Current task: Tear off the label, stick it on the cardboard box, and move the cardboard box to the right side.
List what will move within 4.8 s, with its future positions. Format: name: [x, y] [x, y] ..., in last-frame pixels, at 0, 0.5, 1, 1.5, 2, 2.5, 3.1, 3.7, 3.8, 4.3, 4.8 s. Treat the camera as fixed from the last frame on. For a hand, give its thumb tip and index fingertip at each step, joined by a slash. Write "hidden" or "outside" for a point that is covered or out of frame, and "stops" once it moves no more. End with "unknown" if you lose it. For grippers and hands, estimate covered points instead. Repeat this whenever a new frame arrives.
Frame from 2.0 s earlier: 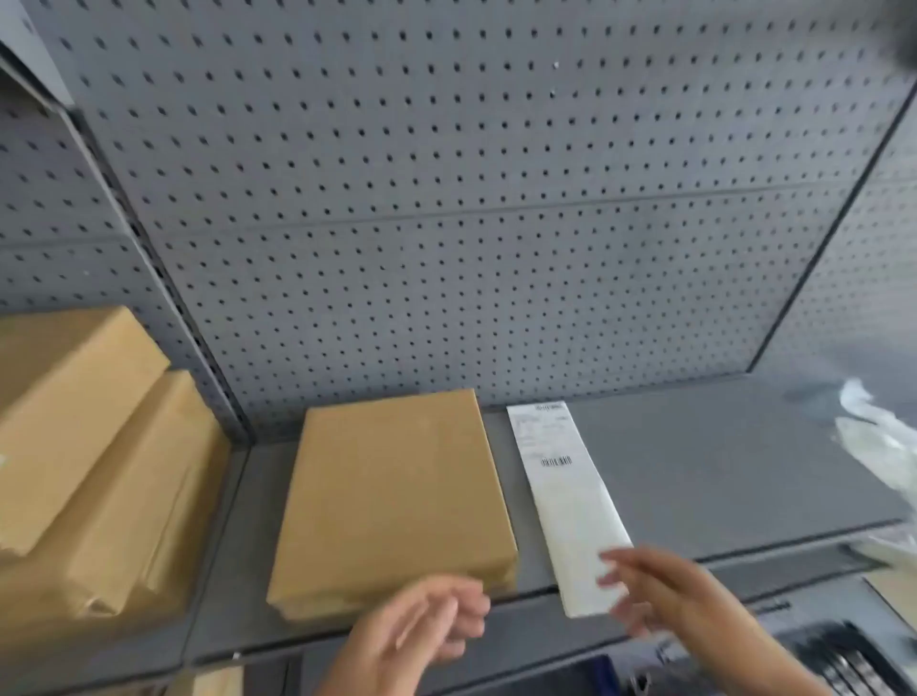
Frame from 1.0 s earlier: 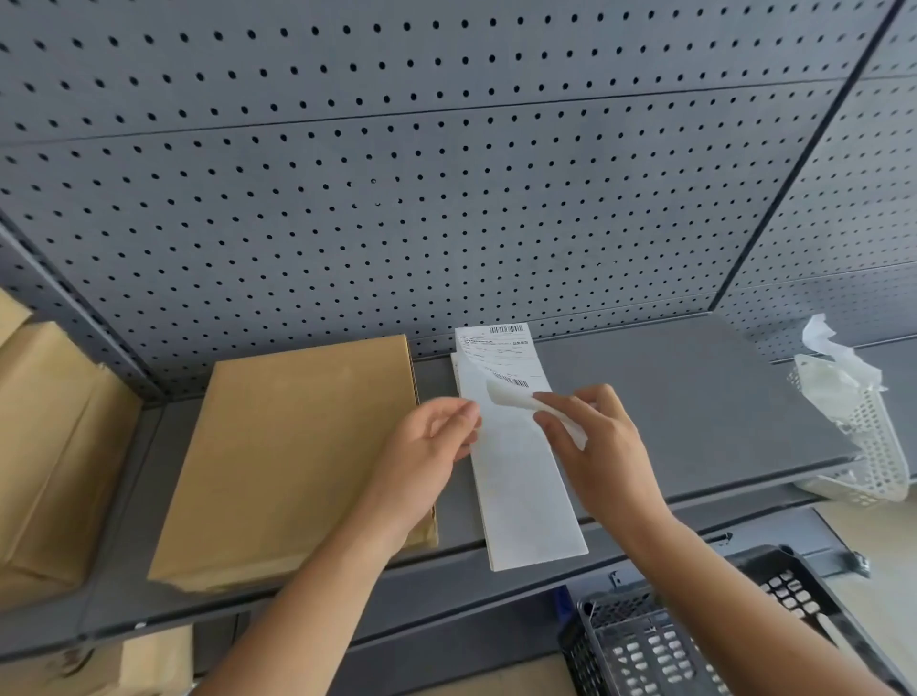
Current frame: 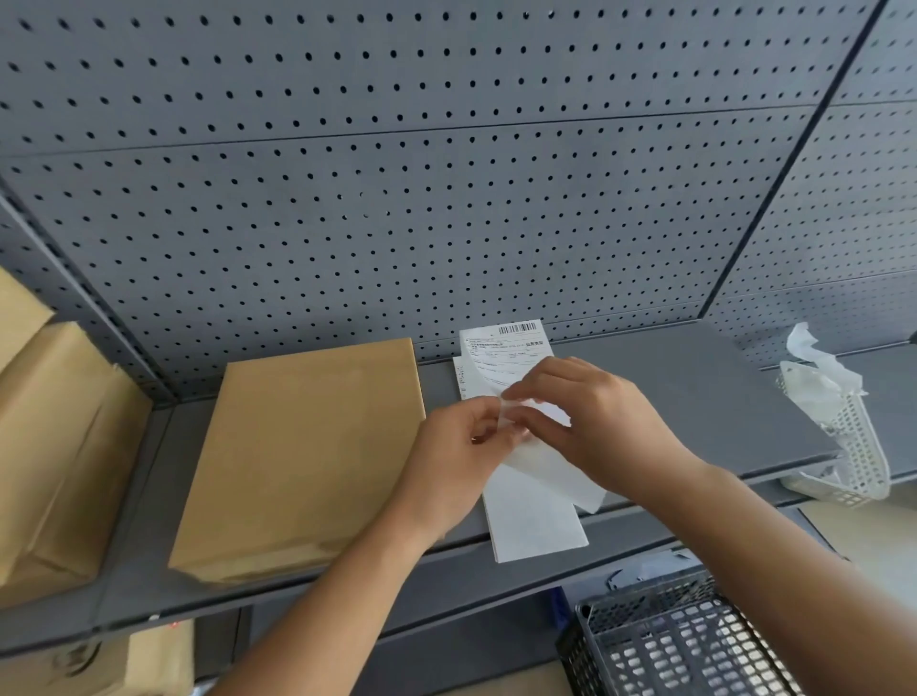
white shipping label: [507, 359] [493, 358] [489, 361] [491, 365] [496, 356] [509, 361] [582, 245] [580, 173] [547, 214] [358, 354] [295, 412]
long white label backing strip: [533, 466] [530, 469] [528, 470] [528, 474] [532, 466] [532, 447] [545, 429] [530, 445] [528, 443] [489, 454] [489, 454]
left hand: [517, 424]/[533, 417] [503, 422]/[522, 421] [503, 424]/[513, 410] [506, 424]/[515, 407] [498, 384]/[507, 391] [494, 398]/[500, 410] [508, 429]/[508, 450] [514, 440]/[492, 435] [499, 412]/[478, 395] [346, 337]/[379, 339] [283, 383]/[298, 388]
right hand: [516, 408]/[510, 401] [510, 397]/[511, 403] [502, 403]/[505, 399] [509, 386]/[513, 389] [514, 369]/[512, 375] [540, 355]/[542, 370] [621, 165]/[611, 173] [657, 101]/[644, 108] [613, 161]/[602, 164] [379, 430]/[377, 415] [359, 384]/[353, 401]

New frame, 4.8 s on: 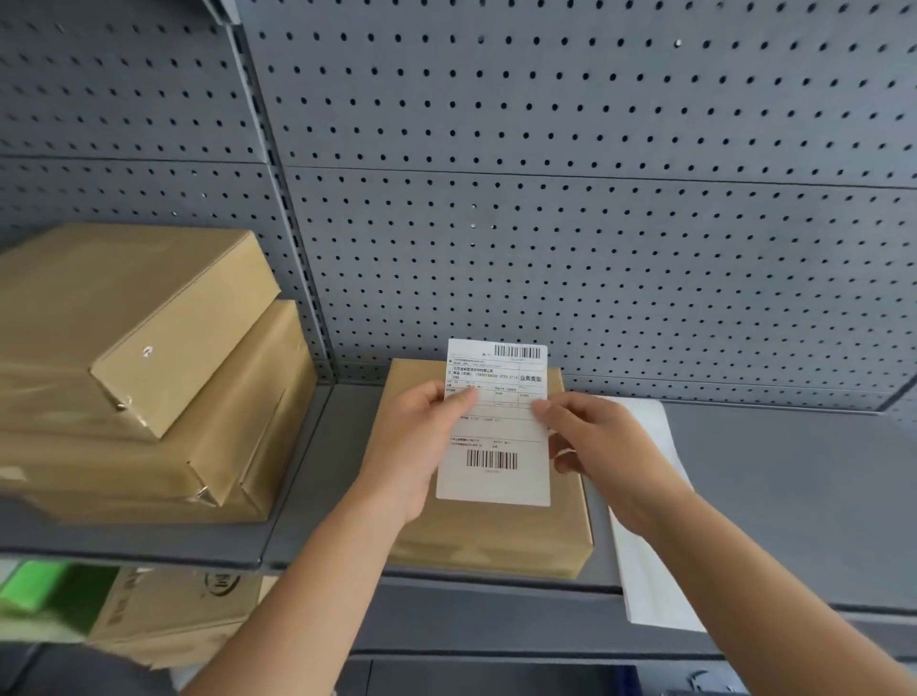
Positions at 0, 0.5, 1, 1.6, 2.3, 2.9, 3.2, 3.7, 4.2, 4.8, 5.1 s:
brown cardboard box: [484, 466] [484, 466] [484, 466] [484, 466] [484, 466] [484, 466] [484, 466] [484, 466] [484, 466] [658, 433] [838, 451]
white shipping label: [494, 422] [479, 421] [472, 438] [475, 444] [474, 443] [470, 441] [473, 445] [468, 446] [468, 446] [665, 409] [843, 425]
left hand: [473, 391]/[484, 399] [448, 399]/[446, 398] [449, 416]/[437, 402] [450, 411]/[459, 379] [448, 421]/[452, 384] [456, 452]/[462, 408] [435, 453]/[441, 409] [442, 508]/[455, 446] [379, 492]/[357, 437] [575, 477]/[570, 435] [774, 496]/[746, 452]
right hand: [538, 407]/[527, 422] [517, 406]/[514, 424] [506, 422]/[511, 433] [511, 416]/[514, 399] [503, 425]/[500, 395] [478, 457]/[474, 420] [515, 459]/[509, 423] [468, 521]/[469, 471] [550, 510]/[573, 458] [786, 481]/[785, 447] outside

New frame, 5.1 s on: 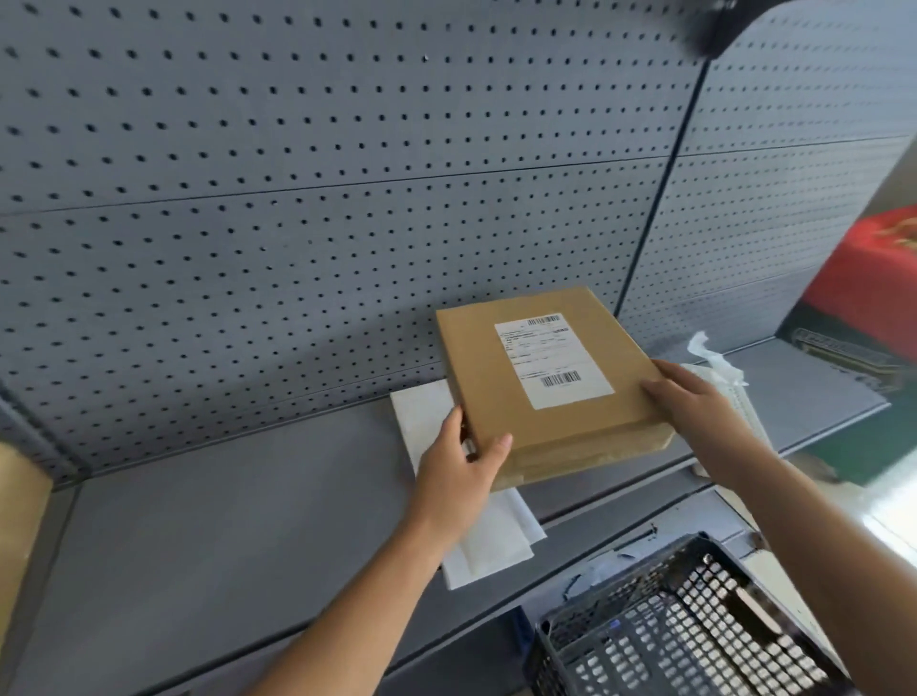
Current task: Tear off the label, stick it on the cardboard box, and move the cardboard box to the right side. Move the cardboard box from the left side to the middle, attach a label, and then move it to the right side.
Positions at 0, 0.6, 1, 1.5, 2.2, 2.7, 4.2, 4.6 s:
brown cardboard box: [552, 380] [597, 389] [590, 391] stops
brown cardboard box: outside outside outside outside outside outside [246, 489] [245, 491]
white shipping label: [552, 359] [600, 371] [585, 374] stops
left hand: [512, 435]/[493, 404] [583, 433]/[527, 404] [456, 386]/[420, 360] outside unknown
right hand: [648, 379]/[640, 363] [681, 395]/[674, 379] [620, 349]/[619, 334] [145, 353]/[128, 329] outside outside [339, 479]/[330, 435] [390, 425]/[398, 405]

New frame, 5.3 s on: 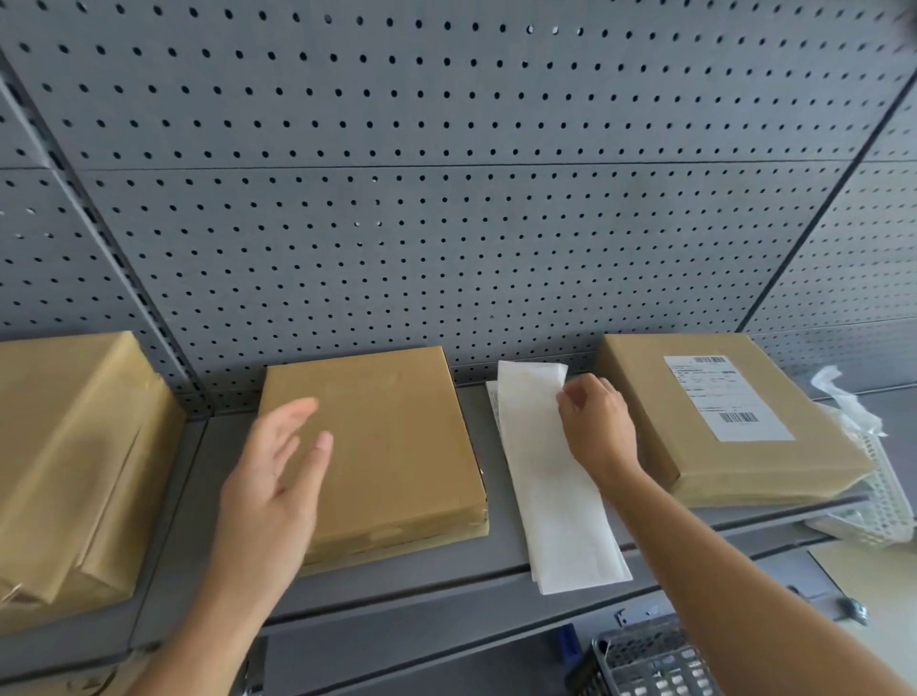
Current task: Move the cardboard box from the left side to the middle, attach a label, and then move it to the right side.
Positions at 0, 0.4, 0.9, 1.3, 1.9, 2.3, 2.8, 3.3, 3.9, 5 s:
white shipping label: hidden hidden hidden [571, 471] [569, 478] [574, 470] [655, 462] [734, 365] [565, 410] [352, 415]
long white label backing strip: [555, 474] [593, 516] [600, 577] [608, 583] [600, 574] [605, 561] [610, 543] [597, 534] [569, 486] [569, 486]
left hand: [325, 436]/[323, 400] [572, 405]/[564, 419] [600, 475]/[593, 491] [600, 521]/[612, 529] [588, 533]/[598, 546] [586, 492]/[589, 514] [575, 524]/[567, 549] [564, 558]/[553, 577] [524, 400]/[557, 428] [319, 408]/[330, 408]
right hand: [568, 393]/[567, 396] [646, 459]/[649, 464] [667, 543]/[672, 532] [599, 501]/[588, 488] [591, 500]/[589, 506] [606, 487]/[603, 490] [696, 401]/[686, 414] [854, 270]/[835, 276] [602, 440]/[599, 439] [395, 400]/[396, 420]

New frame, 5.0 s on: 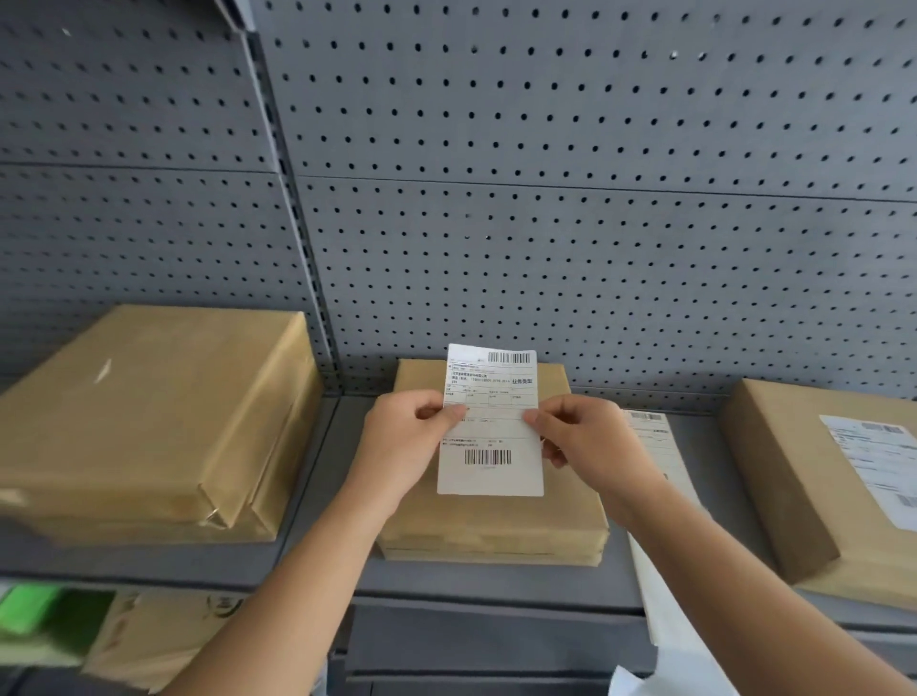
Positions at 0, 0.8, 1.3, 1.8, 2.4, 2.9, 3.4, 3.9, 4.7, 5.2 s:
brown cardboard box: [490, 462] [490, 462] [490, 462] [490, 462] [490, 462] [490, 462] [490, 462] [490, 462] [486, 460] [646, 416]
white shipping label: [490, 419] [485, 435] [484, 436] [484, 437] [480, 432] [479, 440] [481, 440] [481, 440] [483, 442] [685, 407]
left hand: [460, 407]/[469, 408] [463, 424]/[442, 409] [469, 406]/[469, 368] [470, 416]/[468, 378] [469, 455]/[472, 411] [450, 460]/[450, 413] [465, 517]/[469, 456] [402, 484]/[381, 435] [405, 477]/[407, 464] [575, 440]/[576, 421]
right hand: [531, 412]/[530, 431] [515, 424]/[525, 416] [513, 412]/[506, 396] [504, 418]/[499, 390] [477, 459]/[472, 418] [520, 466]/[511, 425] [490, 531]/[481, 475] [557, 503]/[561, 449] [554, 480]/[561, 458] [794, 467]/[801, 445]

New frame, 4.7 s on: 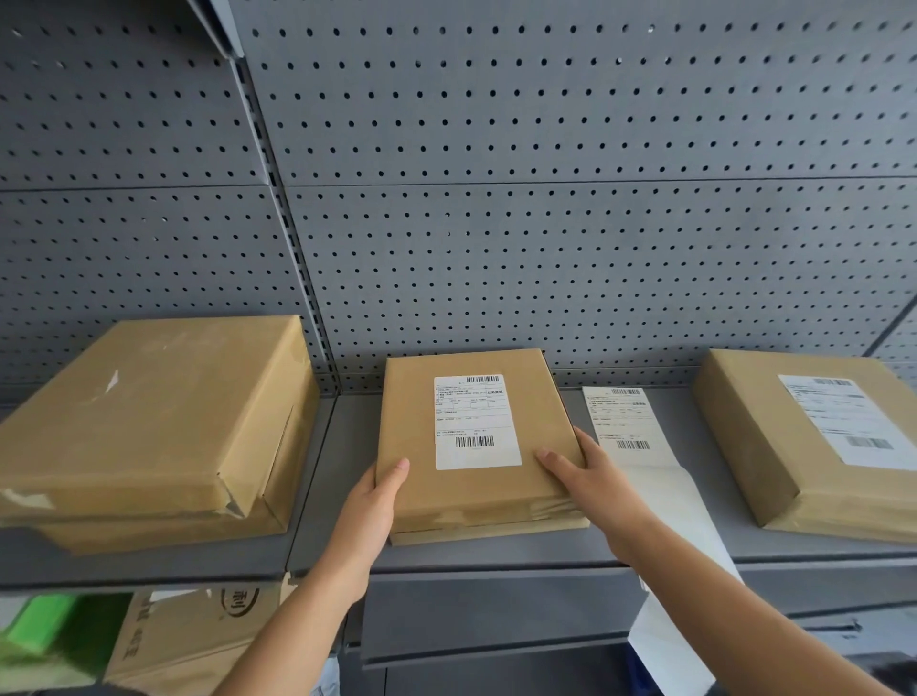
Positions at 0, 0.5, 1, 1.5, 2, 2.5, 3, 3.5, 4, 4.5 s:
brown cardboard box: [480, 441] [627, 387] [861, 383] [866, 400] [812, 387] stops
brown cardboard box with torn tape marks: [158, 413] [158, 413] [158, 413] [158, 413] [158, 413] [158, 413] [165, 411] [189, 409] [367, 383] [481, 430]
white shipping label: [476, 420] [645, 366] [891, 358] [900, 375] [870, 364] stops
left hand: [406, 457]/[406, 448] [557, 404]/[557, 390] [816, 384]/[780, 387] [838, 393]/[796, 400] [712, 298]/[663, 261] [163, 324]/[143, 304] outside outside/[6, 440] [248, 410]/[230, 425] [407, 434]/[379, 415]
right hand: [543, 450]/[548, 431] [745, 409]/[752, 392] outside outside [884, 310]/[878, 285] [432, 304]/[428, 275] [208, 404]/[244, 354] [226, 403]/[239, 384] [440, 364]/[436, 343] [550, 418]/[549, 401]

